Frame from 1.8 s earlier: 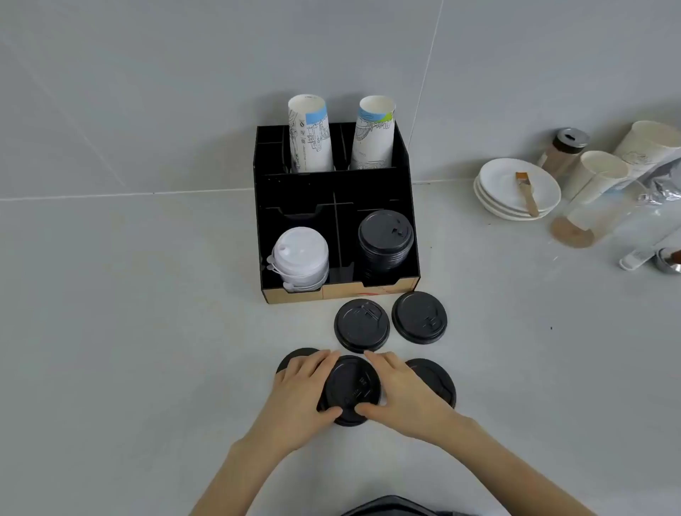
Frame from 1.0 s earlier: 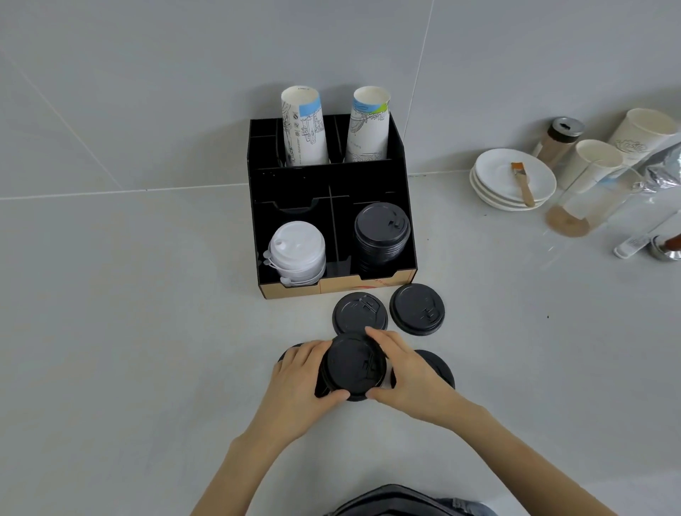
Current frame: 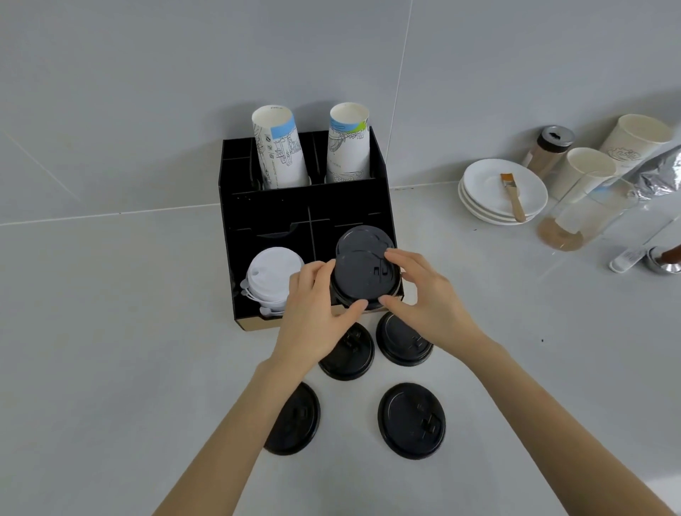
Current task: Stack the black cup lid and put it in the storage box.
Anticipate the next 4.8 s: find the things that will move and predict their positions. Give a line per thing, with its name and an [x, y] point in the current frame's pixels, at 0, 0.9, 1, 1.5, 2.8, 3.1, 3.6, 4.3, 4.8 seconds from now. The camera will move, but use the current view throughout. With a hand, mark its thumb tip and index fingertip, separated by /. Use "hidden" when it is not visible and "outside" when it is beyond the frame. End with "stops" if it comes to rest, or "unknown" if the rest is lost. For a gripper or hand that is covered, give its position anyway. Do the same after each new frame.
black cup lid: [365, 278] [366, 248] [366, 248] [365, 249] [365, 249] [365, 249] hidden hidden hidden
black cup lid: [347, 352] [347, 352] [347, 352] [347, 352] [345, 343] [353, 317] [364, 246] stops
left hand: [363, 295]/[335, 251] [357, 267]/[339, 230] [357, 267]/[339, 230] [345, 291]/[331, 254] [348, 363]/[328, 309] [356, 336]/[332, 278] [359, 268]/[346, 221] [357, 264]/[352, 224] [353, 268]/[345, 227]
right hand: [382, 293]/[383, 249] [378, 268]/[385, 234] [378, 269]/[386, 233] [381, 283]/[389, 242] [362, 361]/[362, 320] [369, 335]/[371, 295] [380, 266]/[385, 234] [372, 267]/[383, 238] [390, 267]/[393, 232]

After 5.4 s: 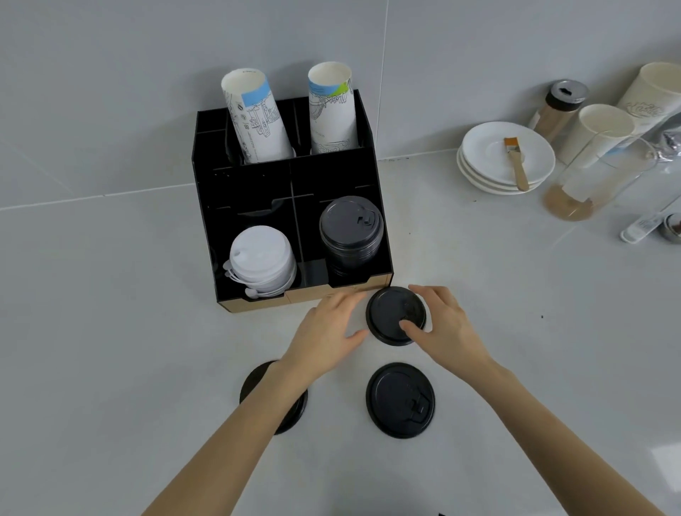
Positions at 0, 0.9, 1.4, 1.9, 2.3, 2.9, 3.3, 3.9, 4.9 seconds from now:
black cup lid: [396, 315] [391, 320] [371, 297] [352, 221] stops
left hand: [368, 325]/[367, 285] [383, 340]/[369, 296] [362, 321]/[344, 272] [349, 247]/[321, 206] [350, 242]/[321, 210] [353, 239]/[323, 213] [350, 243]/[316, 205] [376, 347]/[362, 302] [383, 409]/[371, 354]
right hand: [402, 319]/[408, 282] [397, 341]/[407, 294] [380, 321]/[387, 267] [371, 242]/[370, 192] [368, 236]/[363, 199] [361, 238]/[362, 199] [361, 241]/[365, 199] [405, 338]/[405, 293] [406, 412]/[406, 358]

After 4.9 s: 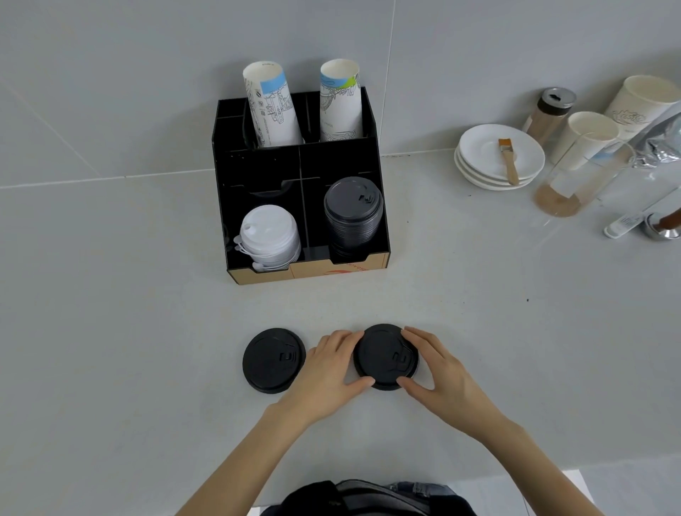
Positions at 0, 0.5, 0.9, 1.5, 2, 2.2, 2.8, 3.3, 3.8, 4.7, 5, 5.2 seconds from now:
black cup lid: [385, 356] [367, 316] [354, 269] [349, 196] [353, 198] [355, 200] [350, 197] stops
black cup lid: [273, 360] [273, 360] [273, 360] [273, 360] [273, 360] [273, 360] [273, 360] [273, 360] [273, 360] [284, 326] [302, 279] [314, 249]
left hand: [375, 371]/[366, 323] [356, 336]/[341, 289] [341, 291]/[327, 247] [336, 216]/[321, 179] [343, 214]/[328, 183] [342, 216]/[327, 185] [330, 225]/[314, 193] [272, 295]/[262, 267] [261, 360]/[242, 323] [275, 344]/[264, 303] [292, 295]/[283, 254] [302, 264]/[295, 226]
right hand: [396, 372]/[398, 325] [376, 337]/[374, 287] [362, 291]/[365, 241] [360, 211]/[362, 171] [363, 211]/[366, 176] [361, 216]/[366, 179] [357, 218]/[360, 176] [313, 285]/[308, 247] [287, 359]/[281, 314] [296, 338]/[289, 294] [316, 290]/[313, 246] [329, 261]/[327, 217]

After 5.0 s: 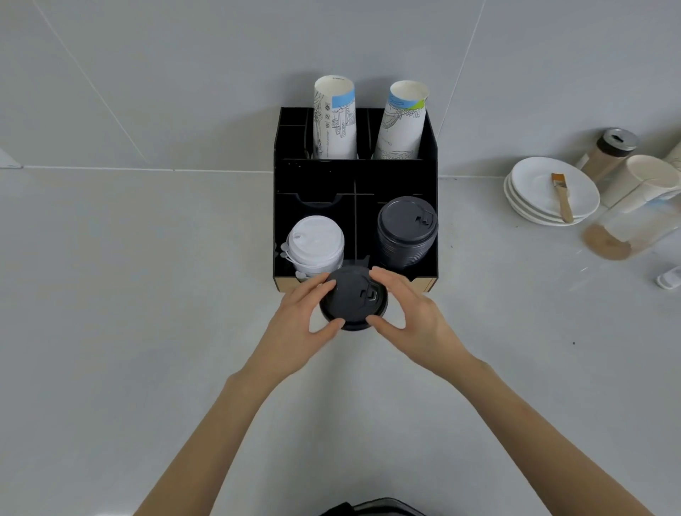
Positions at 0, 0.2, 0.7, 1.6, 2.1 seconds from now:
black cup lid: [353, 297] [369, 268] [404, 215] [408, 222] [408, 222]
left hand: [345, 313]/[338, 270] [358, 283]/[354, 243] [394, 231]/[387, 198] [399, 237]/[393, 204] [400, 234]/[394, 203]
right hand: [370, 311]/[371, 266] [386, 283]/[389, 238] [419, 229]/[427, 188] [420, 240]/[426, 204] [418, 238]/[426, 204]

